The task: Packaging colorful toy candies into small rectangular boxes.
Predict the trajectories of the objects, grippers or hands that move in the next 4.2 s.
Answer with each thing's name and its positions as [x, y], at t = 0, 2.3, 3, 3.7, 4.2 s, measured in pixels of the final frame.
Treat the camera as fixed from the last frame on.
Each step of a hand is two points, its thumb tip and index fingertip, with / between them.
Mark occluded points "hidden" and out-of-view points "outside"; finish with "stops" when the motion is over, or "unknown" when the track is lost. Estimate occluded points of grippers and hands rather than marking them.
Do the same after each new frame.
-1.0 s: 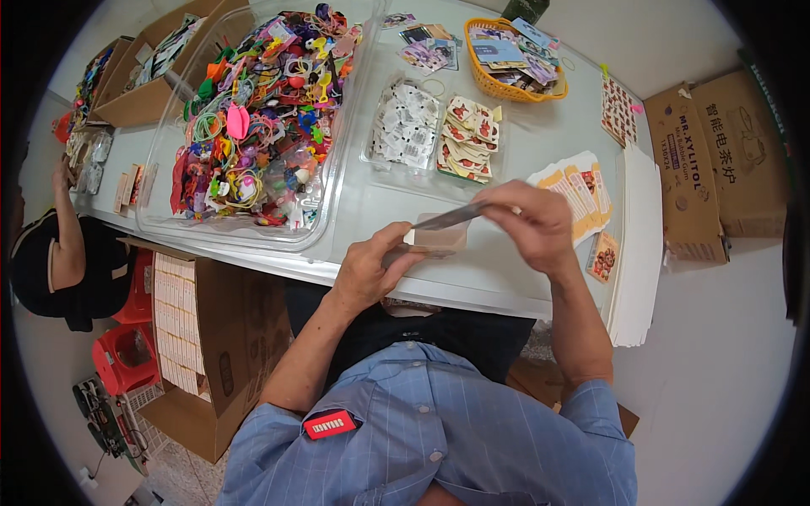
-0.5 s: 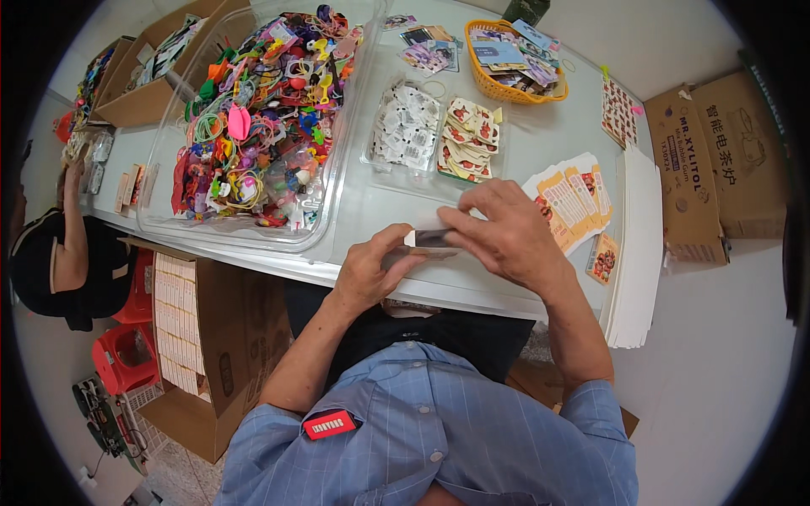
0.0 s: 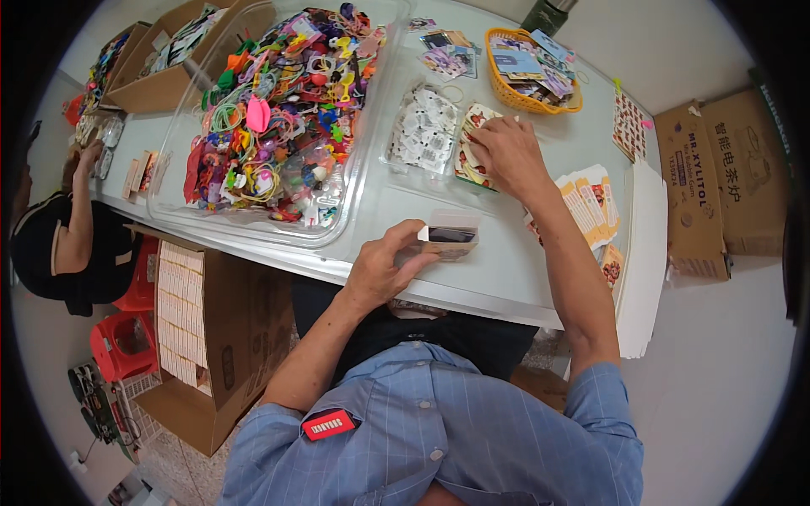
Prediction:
left hand: [430, 261]/[416, 224] [431, 255]/[414, 216] [438, 256]/[425, 218] stops
right hand: [479, 148]/[479, 139] [478, 208]/[477, 199] [449, 126]/[448, 108] [332, 178]/[321, 162] [329, 182]/[305, 171]

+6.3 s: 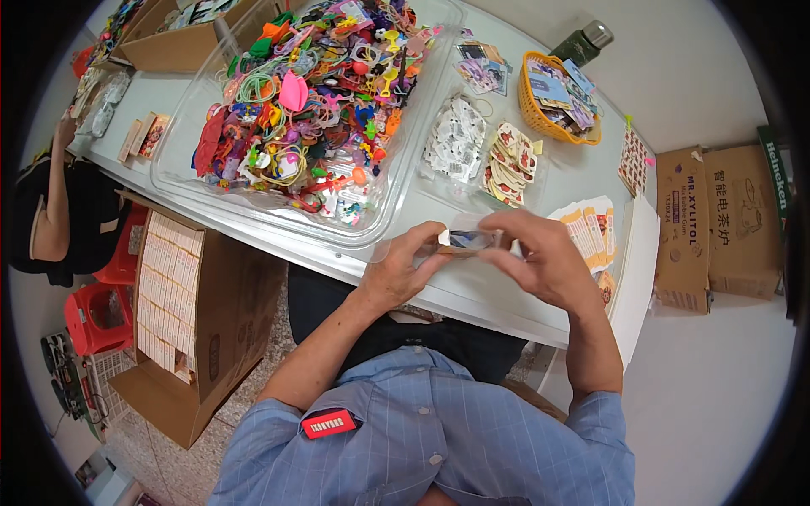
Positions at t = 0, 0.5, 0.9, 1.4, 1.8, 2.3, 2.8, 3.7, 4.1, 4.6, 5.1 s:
small orange printed candy box: [466, 243] [463, 240] [468, 241] [458, 243] [459, 253] [460, 250] [459, 246] [458, 242] [457, 238] [621, 297] [612, 294]
left hand: [441, 259]/[436, 226] [440, 262]/[438, 228] [440, 259]/[443, 227] [432, 257]/[435, 219] [433, 259]/[446, 240] [437, 258]/[448, 237] [443, 256]/[451, 235] [438, 255]/[451, 240] [435, 241]/[440, 222] [462, 259]/[461, 239] [459, 257]/[458, 248]
right hand: [489, 256]/[483, 237] [457, 273]/[465, 248] [518, 236]/[506, 216] [490, 253]/[479, 231] [477, 264]/[461, 248] [467, 274]/[467, 255] [467, 263]/[468, 244] [458, 261]/[465, 242] [456, 269]/[494, 228] [600, 299]/[623, 298] [555, 271]/[583, 247]

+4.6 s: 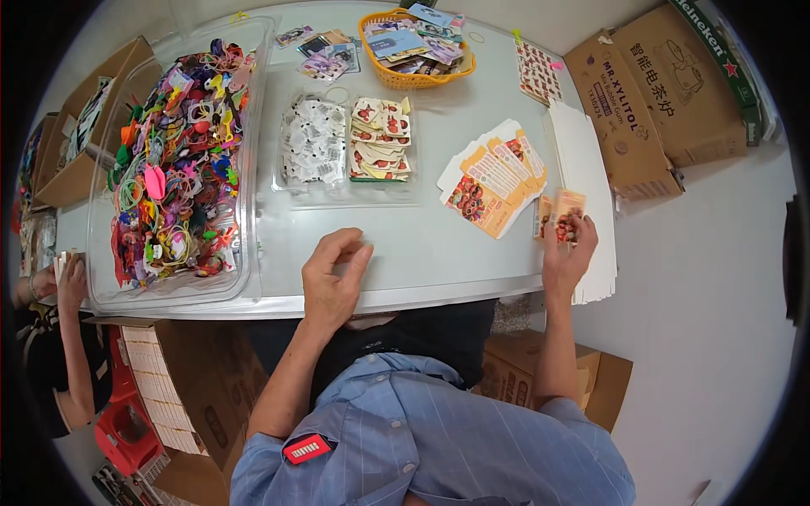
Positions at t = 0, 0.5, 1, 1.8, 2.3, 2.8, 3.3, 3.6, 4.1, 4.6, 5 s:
small orange printed candy box: [476, 202] [476, 202] [478, 201] [363, 255] [362, 246] [375, 265] [378, 263] [379, 263] [379, 261] [366, 271] [345, 251]
left hand: [369, 253]/[361, 234] [366, 253]/[362, 244] [373, 261]/[362, 236] [366, 260]/[329, 223] [355, 257]/[324, 228] [350, 268]/[358, 251] [356, 262]/[357, 236] [359, 252]/[359, 233] [359, 258]/[365, 245] [337, 249]/[348, 236] [343, 263]/[312, 236]
right hand: [548, 229]/[574, 217] [485, 220]/[505, 184] [490, 213]/[504, 195] [378, 267]/[370, 251] [378, 253]/[380, 218] [387, 262]/[384, 251] [397, 255]/[390, 238] [396, 247]/[388, 235] [397, 253]/[389, 240] [396, 290]/[392, 285] [409, 184]/[403, 161]

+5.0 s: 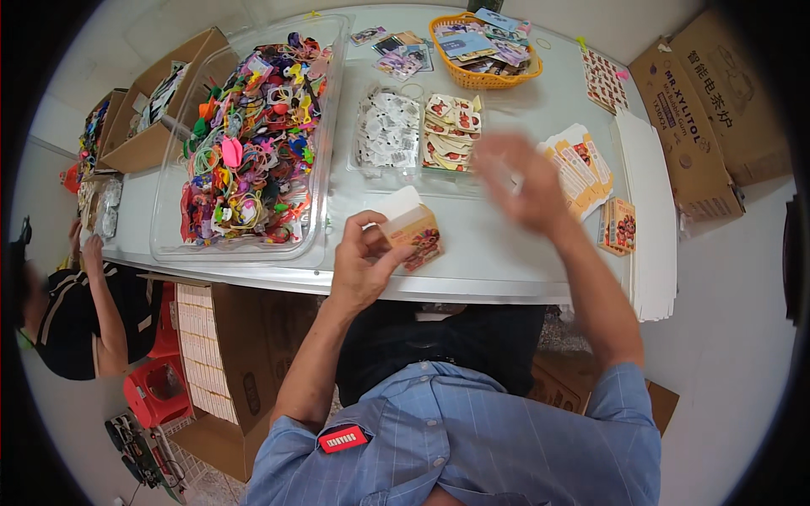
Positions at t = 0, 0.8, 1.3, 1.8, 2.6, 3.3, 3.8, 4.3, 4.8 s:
small orange printed candy box: [413, 234] [433, 227] [436, 230] [443, 229] [444, 225] stops
purple picture card: hidden [472, 49] [454, 171] [447, 199] [444, 226] [449, 224] [443, 216] [442, 223] [447, 218]
small white candy packet: hidden hidden hidden hidden hidden [417, 99] [432, 109] hidden hidden
left hand: [409, 247]/[382, 218] [429, 256]/[408, 233] [422, 249]/[407, 218] [425, 249]/[410, 217] [428, 250]/[414, 218] stops
right hand: [479, 175]/[474, 152] [481, 54]/[483, 49] [461, 184]/[467, 120] [463, 201]/[462, 177] [415, 140]/[409, 117] [429, 110]/[418, 93] [437, 120]/[434, 94] [471, 209]/[453, 198] [473, 120]/[474, 111]

